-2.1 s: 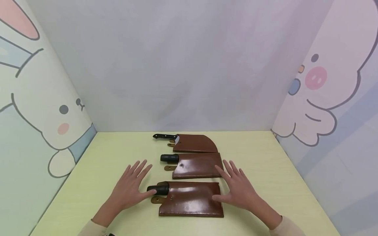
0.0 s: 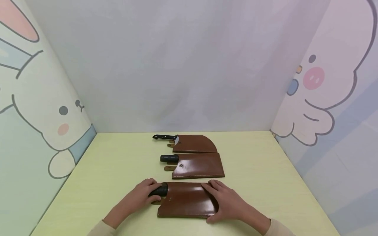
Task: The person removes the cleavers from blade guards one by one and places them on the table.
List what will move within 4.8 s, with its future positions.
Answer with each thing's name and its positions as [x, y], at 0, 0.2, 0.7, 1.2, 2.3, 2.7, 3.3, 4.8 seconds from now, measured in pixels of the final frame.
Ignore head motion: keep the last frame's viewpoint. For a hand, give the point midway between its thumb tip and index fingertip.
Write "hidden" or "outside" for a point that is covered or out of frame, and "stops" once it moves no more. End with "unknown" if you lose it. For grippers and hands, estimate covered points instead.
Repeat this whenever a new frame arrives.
large black-bladed cleaver: [160, 191] [159, 190] [160, 186] [160, 182] [162, 184] [162, 184] [161, 188] [156, 195]
large brown leather blade guard: [190, 200] [189, 199] [189, 194] [190, 191] [197, 191] [198, 191] [203, 192] [213, 194]
left hand: [160, 195] [159, 194] [159, 191] [156, 186] [154, 187] [153, 188] [147, 187] [132, 192]
right hand: [204, 205] [204, 204] [207, 199] [209, 195] [216, 196] [217, 196] [221, 197] [231, 199]

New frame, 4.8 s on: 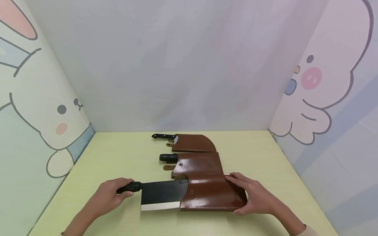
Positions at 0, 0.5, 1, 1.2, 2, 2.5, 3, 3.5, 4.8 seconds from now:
large black-bladed cleaver: [156, 193] [153, 195] [148, 198] [146, 201] [146, 205] stops
large brown leather blade guard: [212, 193] [220, 193] [228, 197] [230, 198] [232, 202] stops
left hand: [131, 191] [126, 192] [121, 196] [119, 198] [120, 201] [120, 200] [122, 198] [136, 173] [168, 160]
right hand: [231, 198] [238, 198] [246, 202] [248, 204] [249, 207] [249, 208] [249, 206] [242, 185] [214, 167]

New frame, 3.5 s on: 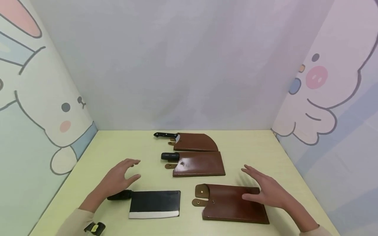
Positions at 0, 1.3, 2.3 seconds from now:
left hand: [138, 171] [169, 159] [171, 159]
right hand: [243, 185] [215, 166] [213, 166]

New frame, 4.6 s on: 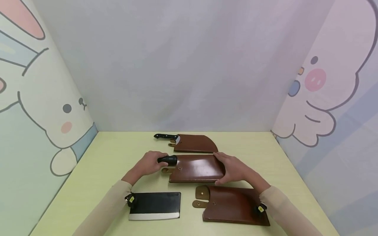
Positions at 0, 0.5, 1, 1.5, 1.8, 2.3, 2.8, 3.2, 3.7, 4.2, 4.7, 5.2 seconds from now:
smaller black-bladed cleaver: hidden [169, 160] [170, 161] [171, 163] [170, 163] [169, 164] [168, 165] [167, 165] [166, 164] [164, 162] [159, 161] [154, 165]
rectangular brown leather blade guard: hidden [198, 168] [200, 169] [204, 169] [206, 169] [208, 168] [210, 167] [212, 168] [213, 167] [216, 166] [221, 165] [224, 165]

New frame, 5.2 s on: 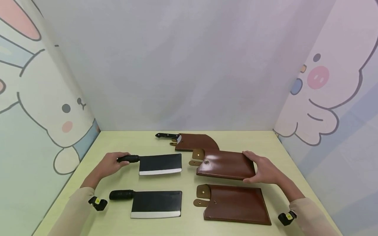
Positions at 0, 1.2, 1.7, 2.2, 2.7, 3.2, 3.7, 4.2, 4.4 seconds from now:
left hand: [127, 161] [129, 164] [130, 165] [131, 163] [143, 149] [156, 138] [159, 135] stops
right hand: [245, 168] [242, 169] [241, 172] [241, 170] [232, 155] [218, 145] [211, 145] [207, 146] [207, 147]

